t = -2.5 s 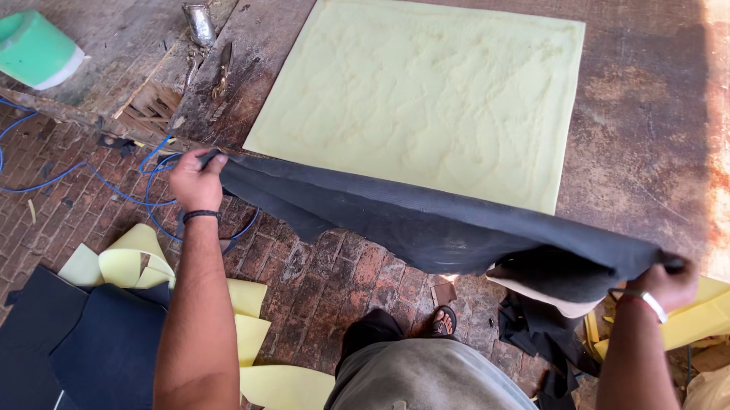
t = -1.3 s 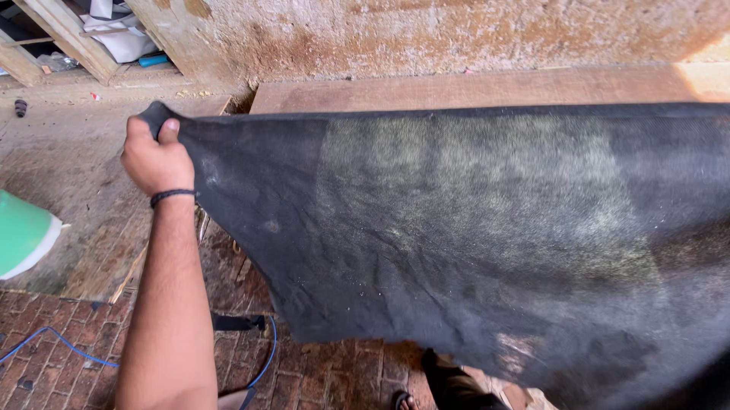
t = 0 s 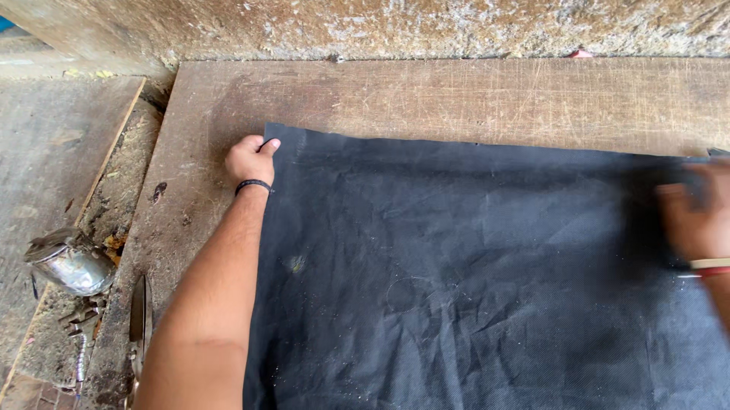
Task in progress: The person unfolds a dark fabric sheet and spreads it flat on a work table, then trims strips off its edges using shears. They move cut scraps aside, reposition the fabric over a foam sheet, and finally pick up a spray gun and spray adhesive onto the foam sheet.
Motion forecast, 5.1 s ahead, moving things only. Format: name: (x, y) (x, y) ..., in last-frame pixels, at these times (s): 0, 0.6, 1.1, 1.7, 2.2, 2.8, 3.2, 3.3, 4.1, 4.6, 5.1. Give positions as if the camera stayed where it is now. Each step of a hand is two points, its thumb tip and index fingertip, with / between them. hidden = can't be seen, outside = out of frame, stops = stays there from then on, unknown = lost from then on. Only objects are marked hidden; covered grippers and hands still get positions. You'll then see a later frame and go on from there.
dark fabric sheet: (502, 285) (439, 318) (443, 386) outside outside outside outside outside outside outside outside
left hand: (281, 135)/(266, 135) (275, 270)/(263, 253) outside outside outside outside outside outside outside outside outside
right hand: (610, 200)/(636, 171) (374, 277)/(399, 236) outside outside outside outside outside outside outside outside outside

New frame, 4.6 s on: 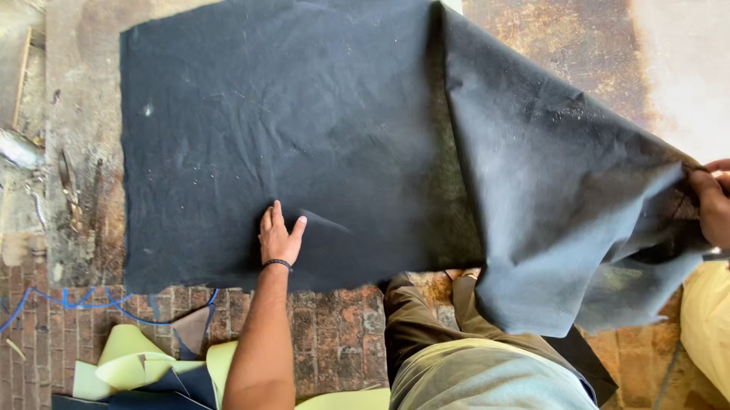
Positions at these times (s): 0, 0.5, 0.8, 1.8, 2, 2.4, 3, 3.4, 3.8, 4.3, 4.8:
dark fabric sheet: (382, 154) (382, 157) (367, 156) (321, 138) (325, 129) (328, 130) (335, 111) (340, 109) (337, 122) (352, 147) (350, 148)
left hand: (305, 217)/(274, 198) (302, 196)/(275, 180) (384, 170)/(359, 141) (330, 129)/(298, 109) (330, 129)/(299, 108) (389, 55)/(375, 30) (416, 18)/outside (428, 5)/outside (367, 93)/(354, 63) (417, 202)/(406, 168) (430, 253)/(430, 234)
right hand: (679, 165)/(682, 172) (665, 183)/(667, 190) (659, 188)/(660, 195) (469, 41)/(474, 35) (476, 43)/(479, 39) (493, 14)/(498, 6) (404, 62)/(424, 27) (424, 48)/(452, 14) (424, 43)/(453, 14) (468, 186)/(492, 154) (412, 206)/(418, 171)

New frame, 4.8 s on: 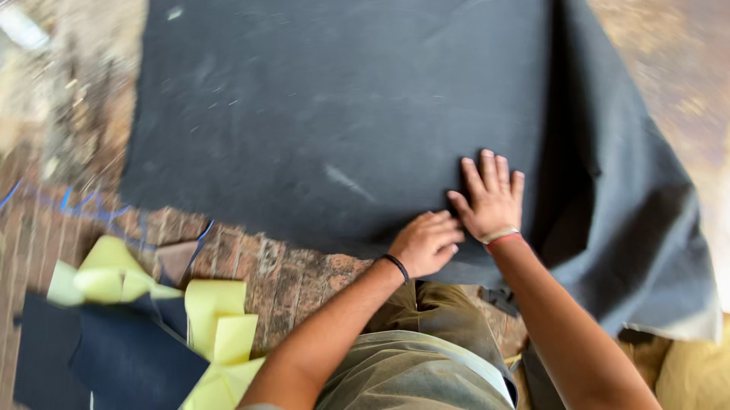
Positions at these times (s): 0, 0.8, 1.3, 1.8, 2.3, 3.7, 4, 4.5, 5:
dark fabric sheet: (399, 114) (305, 87) (276, 82) (283, 44) (313, 31) (358, 67) (312, 54) (239, 52) (255, 97)
left hand: (456, 249)/(460, 229) (185, 143)/(155, 133) (199, 93)/(173, 68) (229, 15)/outside outside outside (209, 26)/outside (185, 146)/(158, 117) (191, 192)/(173, 163)
right hand: (450, 195)/(467, 158) (377, 159)/(402, 125) (259, 87)/(269, 49) (247, 5)/outside outside outside outside (167, 68)/(174, 37) (191, 170)/(201, 140)

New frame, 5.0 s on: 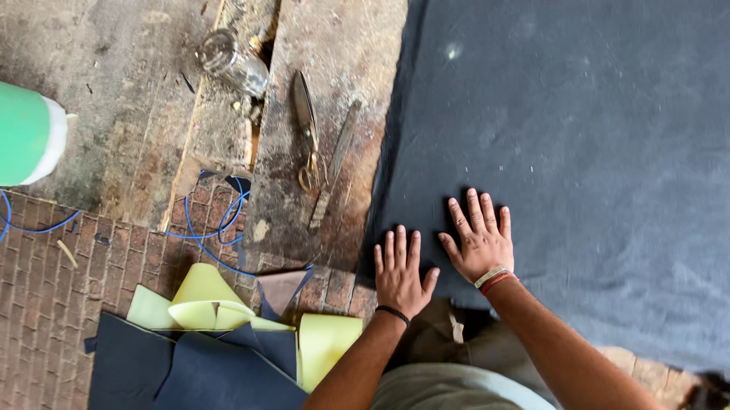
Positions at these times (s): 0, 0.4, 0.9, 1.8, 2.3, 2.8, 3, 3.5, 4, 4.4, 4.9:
dark fabric sheet: (570, 159) (646, 191) (670, 184) (676, 187) (687, 193) (676, 175) (678, 140) (633, 114) (549, 111) stops
large metal shears: (309, 133) (309, 133) (309, 133) (309, 133) (309, 133) (309, 133) (309, 133) (309, 133) (309, 133) (314, 117) (348, 139)
left hand: (437, 262)/(413, 225) (431, 263)/(410, 229) (565, 333)/(554, 284) outside outside outside (722, 283)/(713, 237) (488, 302)/(457, 269) (379, 277)/(368, 267) (330, 256)/(330, 248) (333, 273)/(339, 268)
right hand: (440, 236)/(452, 199) (648, 322)/(706, 304) (659, 352)/(705, 327) outside outside outside outside (599, 265)/(605, 224) (438, 233)/(434, 215) (317, 168)/(321, 143) (351, 187)/(363, 174)

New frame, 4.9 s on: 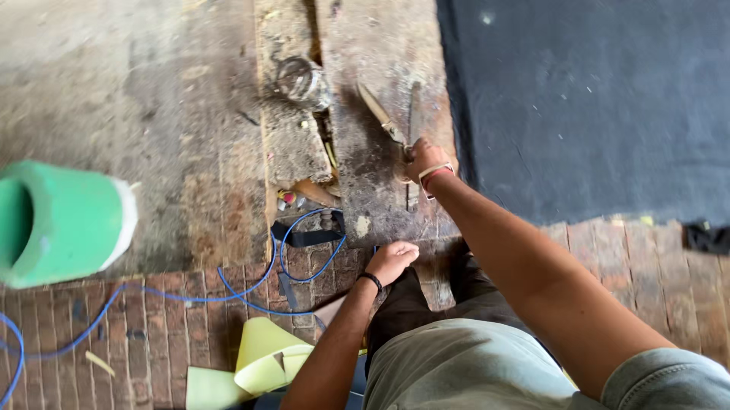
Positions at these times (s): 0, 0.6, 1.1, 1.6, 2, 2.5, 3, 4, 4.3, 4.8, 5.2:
dark fabric sheet: (599, 108) (599, 108) (599, 108) (626, 129) (643, 89) (657, 51) (632, 31) (629, 73) stops
large metal shears: (390, 128) (478, 242) (503, 297) (478, 244) (473, 178) (466, 101) (455, 71) (461, 29) (540, 129) (697, 270) outside
narrow dark fabric strip: hidden hidden hidden hidden hidden (442, 159) (435, 140) (421, 115) (433, 101) (441, 105) (441, 105)
left hand: (417, 252)/(417, 249) (468, 252)/(468, 256) (466, 223)/(465, 228) (456, 232)/(450, 240) (451, 234)/(442, 236) (427, 247)/(419, 247) (417, 250)/(412, 250) (413, 245)/(404, 248) (433, 215)/(421, 213) (532, 243)/(534, 218) (624, 277)/(623, 258)
right hand: (406, 169)/(413, 154) (480, 285)/(486, 291) (509, 334)/(505, 322) (474, 273)/(477, 291) (468, 199)/(469, 218) (457, 117)/(462, 143) (450, 86)/(454, 110) (461, 52)/(471, 72) (533, 156)/(540, 176) (660, 288)/(647, 301) outside

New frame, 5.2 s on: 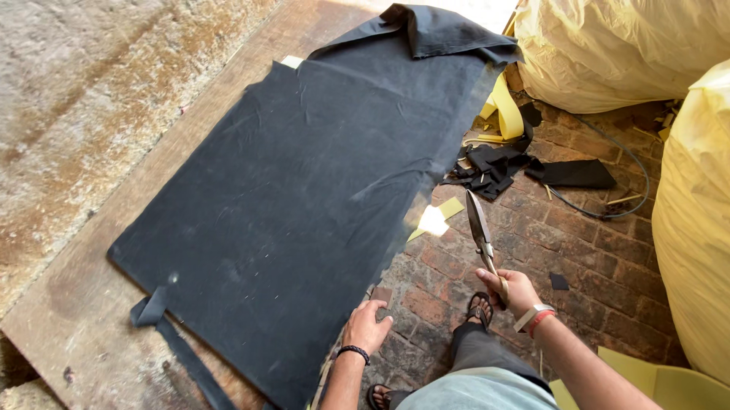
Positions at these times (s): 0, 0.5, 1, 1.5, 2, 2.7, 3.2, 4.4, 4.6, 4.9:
dark fabric sheet: (308, 194) (308, 194) (308, 194) (315, 173) (324, 182) (326, 172) (324, 166) (286, 203) stops
large metal shears: (484, 245) (518, 192) (527, 166) (498, 164) (478, 147) (419, 117) (417, 124) (367, 83) (392, 97) (395, 96)
left hand: (389, 318)/(382, 304) (451, 224)/(441, 214) (463, 144)/(468, 128) (455, 122)/(451, 123) (462, 130)/(462, 130) (462, 92)/(459, 91) (468, 91)/(467, 91) (363, 95)/(356, 95) (377, 123)/(360, 119) (388, 133)/(364, 135)
right hand: (481, 270)/(488, 287) (523, 212)/(527, 227) (532, 185)/(542, 198) (515, 179)/(528, 179) (487, 154)/(498, 158) (442, 126)/(450, 128) (439, 128)/(432, 124) (379, 91)/(388, 100) (402, 106)/(411, 111) (411, 102)/(423, 104)

